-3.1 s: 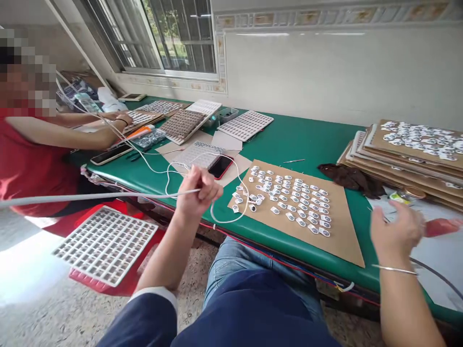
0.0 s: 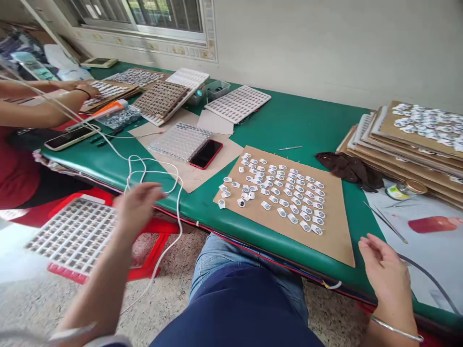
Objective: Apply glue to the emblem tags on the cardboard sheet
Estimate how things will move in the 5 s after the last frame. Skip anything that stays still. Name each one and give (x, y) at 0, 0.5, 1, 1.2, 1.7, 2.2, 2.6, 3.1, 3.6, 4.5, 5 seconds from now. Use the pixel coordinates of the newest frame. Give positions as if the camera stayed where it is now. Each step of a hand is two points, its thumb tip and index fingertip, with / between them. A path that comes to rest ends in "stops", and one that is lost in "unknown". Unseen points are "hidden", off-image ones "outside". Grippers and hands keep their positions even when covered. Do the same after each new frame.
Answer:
cardboard sheet with emblem tags: (287, 200) (283, 193) (284, 192) (282, 190) (289, 186) (283, 172) stops
white emblem tag: (221, 203) (221, 203) (221, 203) (221, 203) (221, 203) (221, 203) (231, 197) (244, 170) (247, 161) hidden hidden
left hand: (173, 187)/(174, 183) (222, 198)/(220, 186) (214, 203)/(215, 197) (218, 199)/(218, 197) (225, 195)/(226, 194) (229, 198)/(226, 196) (232, 198)/(232, 199) (245, 174)/(246, 174) (244, 166)/(251, 168) (235, 174)/(234, 172) (225, 170)/(234, 171)
right hand: (362, 244)/(368, 237) (344, 249)/(357, 238) (342, 253)/(356, 240) (342, 255)/(354, 240) (347, 239)/(358, 225) (253, 203)/(249, 205) (276, 201)/(271, 198) (286, 203)/(281, 198) (295, 207)/(292, 201) (298, 207)/(297, 202) (299, 207)/(299, 203)

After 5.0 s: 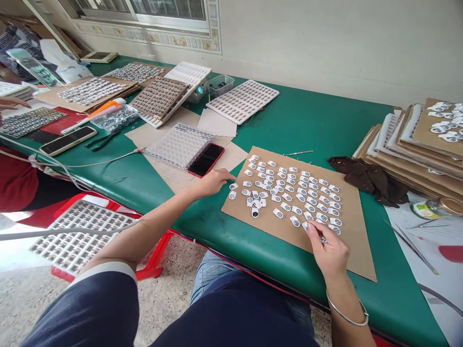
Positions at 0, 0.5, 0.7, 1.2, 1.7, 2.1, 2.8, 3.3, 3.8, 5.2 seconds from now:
white emblem tag: hidden hidden hidden hidden (277, 196) (295, 213) (295, 223) (294, 226) (295, 228) (297, 230)
left hand: (226, 181)/(237, 181) (246, 184)/(243, 186) (249, 180)/(248, 181) (252, 204)/(255, 202) (268, 195)/(271, 191) (295, 220)/(297, 212) (294, 228)/(301, 221) (291, 229)/(298, 227) (294, 231)/(300, 227) (295, 235)/(301, 230)
right hand: (310, 228)/(310, 223) (307, 227)/(306, 221) (312, 228)/(311, 222) (267, 203)/(261, 204) (282, 198)/(278, 195) (300, 214)/(298, 214) (306, 228)/(298, 219) (302, 229)/(295, 224) (308, 232)/(300, 228) (310, 237)/(304, 238)

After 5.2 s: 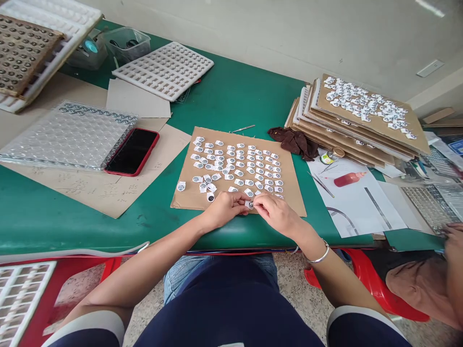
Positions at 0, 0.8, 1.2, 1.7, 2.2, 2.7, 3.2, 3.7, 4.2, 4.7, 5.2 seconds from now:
metal tweezers: (323, 185) (323, 185) (323, 185) (317, 180) (270, 201) (264, 202) (263, 201) (261, 202) (260, 207) (263, 206) (265, 206)
left hand: (248, 209)/(252, 202) (251, 210)/(254, 203) (251, 208)/(253, 201) (250, 201)/(247, 194) (250, 200)/(249, 196) (250, 203)/(251, 198) (250, 203)/(250, 197) (249, 203)/(249, 198) (249, 208)/(249, 202) stops
right hand: (259, 206)/(255, 209) (257, 208)/(254, 208) (255, 208)/(252, 206) (318, 177)/(316, 180) (273, 208)/(266, 200) (266, 206)/(260, 201) (265, 204)/(260, 202) (263, 205)/(258, 202) (262, 209)/(256, 207) (263, 208)/(258, 206) (267, 209)/(261, 206)

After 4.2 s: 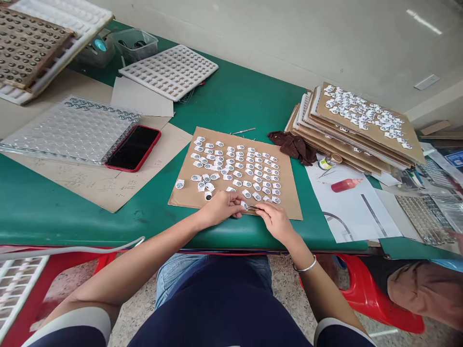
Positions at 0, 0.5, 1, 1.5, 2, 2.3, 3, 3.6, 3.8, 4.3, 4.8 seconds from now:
metal tweezers: (257, 208) (260, 207) (262, 207) (261, 207) (259, 207) (257, 211) (281, 211) (237, 209) (231, 207) (220, 204) (242, 203)
white tag with dark oval: (208, 196) (208, 196) (208, 196) (208, 196) (208, 196) (208, 196) (208, 196) (208, 196) (216, 207) (215, 206) (213, 209)
left hand: (246, 208)/(247, 203) (247, 208)/(246, 203) (248, 210)/(246, 205) (246, 210)/(245, 205) (247, 211)/(244, 202) (250, 209)/(245, 203) (242, 204)/(244, 202) (208, 199)/(212, 198) (211, 206)/(212, 206) (217, 207)/(218, 204) (212, 210)/(216, 206)
right hand: (259, 210)/(254, 208) (260, 209)/(255, 207) (264, 210)/(258, 207) (264, 210)/(258, 206) (262, 209)/(257, 206) (260, 214)/(255, 209) (280, 216)/(279, 207) (241, 211)/(239, 203) (227, 208)/(229, 203) (222, 206)/(228, 213) (242, 204)/(241, 198)

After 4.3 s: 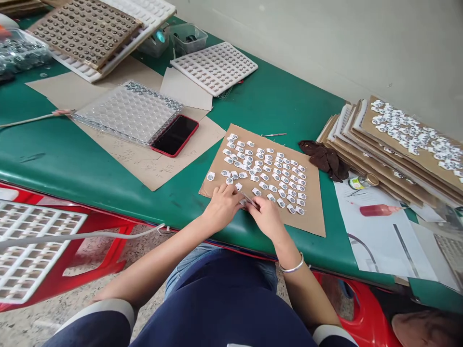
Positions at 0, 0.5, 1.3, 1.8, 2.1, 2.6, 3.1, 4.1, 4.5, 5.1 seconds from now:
metal tweezers: (251, 201) (273, 205) (281, 224) (276, 225) (272, 223) (264, 213) (272, 198) (267, 204) (266, 206) (265, 210)
white tag with dark oval: (243, 202) (241, 205) hidden hidden (243, 204) (242, 206) (254, 201) (252, 205) (253, 206) (252, 209)
left hand: (243, 204)/(243, 200) (238, 205)/(241, 203) (250, 205)/(259, 203) (256, 212)/(254, 206) (240, 212)/(241, 198) (239, 209)/(243, 201) (254, 204)/(258, 198) (252, 204)/(258, 201) (251, 205)/(257, 201) (256, 210)/(253, 207)
right hand: (249, 204)/(253, 212) (269, 206)/(268, 200) (280, 227)/(280, 224) (275, 227)/(275, 223) (270, 224)/(271, 221) (272, 215)/(269, 213) (277, 201)/(273, 198) (273, 205)/(268, 204) (273, 206)/(268, 205) (271, 209)/(266, 210)

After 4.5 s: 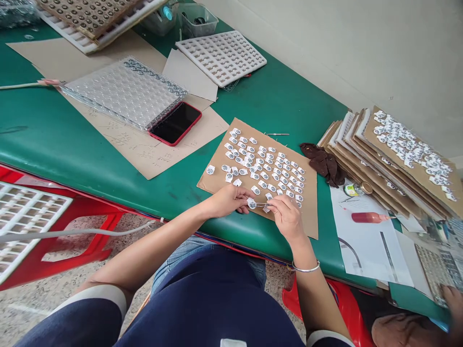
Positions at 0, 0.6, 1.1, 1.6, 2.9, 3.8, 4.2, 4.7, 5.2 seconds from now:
metal tweezers: (265, 204) (263, 208) (310, 214) (301, 205) (235, 169) (271, 189) (284, 200) (282, 209) (278, 211)
white tag with dark oval: (252, 203) (250, 207) (262, 204) stops
white emblem tag: hidden hidden hidden (238, 184) (230, 177) (239, 183) (248, 186) (260, 190) (260, 192)
left hand: (250, 202)/(256, 199) (254, 208)/(252, 204) (262, 205)/(261, 205) (230, 185)/(232, 185) (224, 170)/(231, 172) (239, 186)/(240, 184) (251, 189)/(248, 196) (258, 191)/(260, 192) (258, 194)/(261, 198)
right hand: (272, 205)/(267, 204) (270, 208)/(264, 208) (309, 217)/(311, 211) (294, 206)/(296, 200) (235, 174)/(235, 177) (264, 191)/(268, 197) (279, 202)/(277, 206) (278, 214)/(276, 205) (277, 212)/(275, 207)

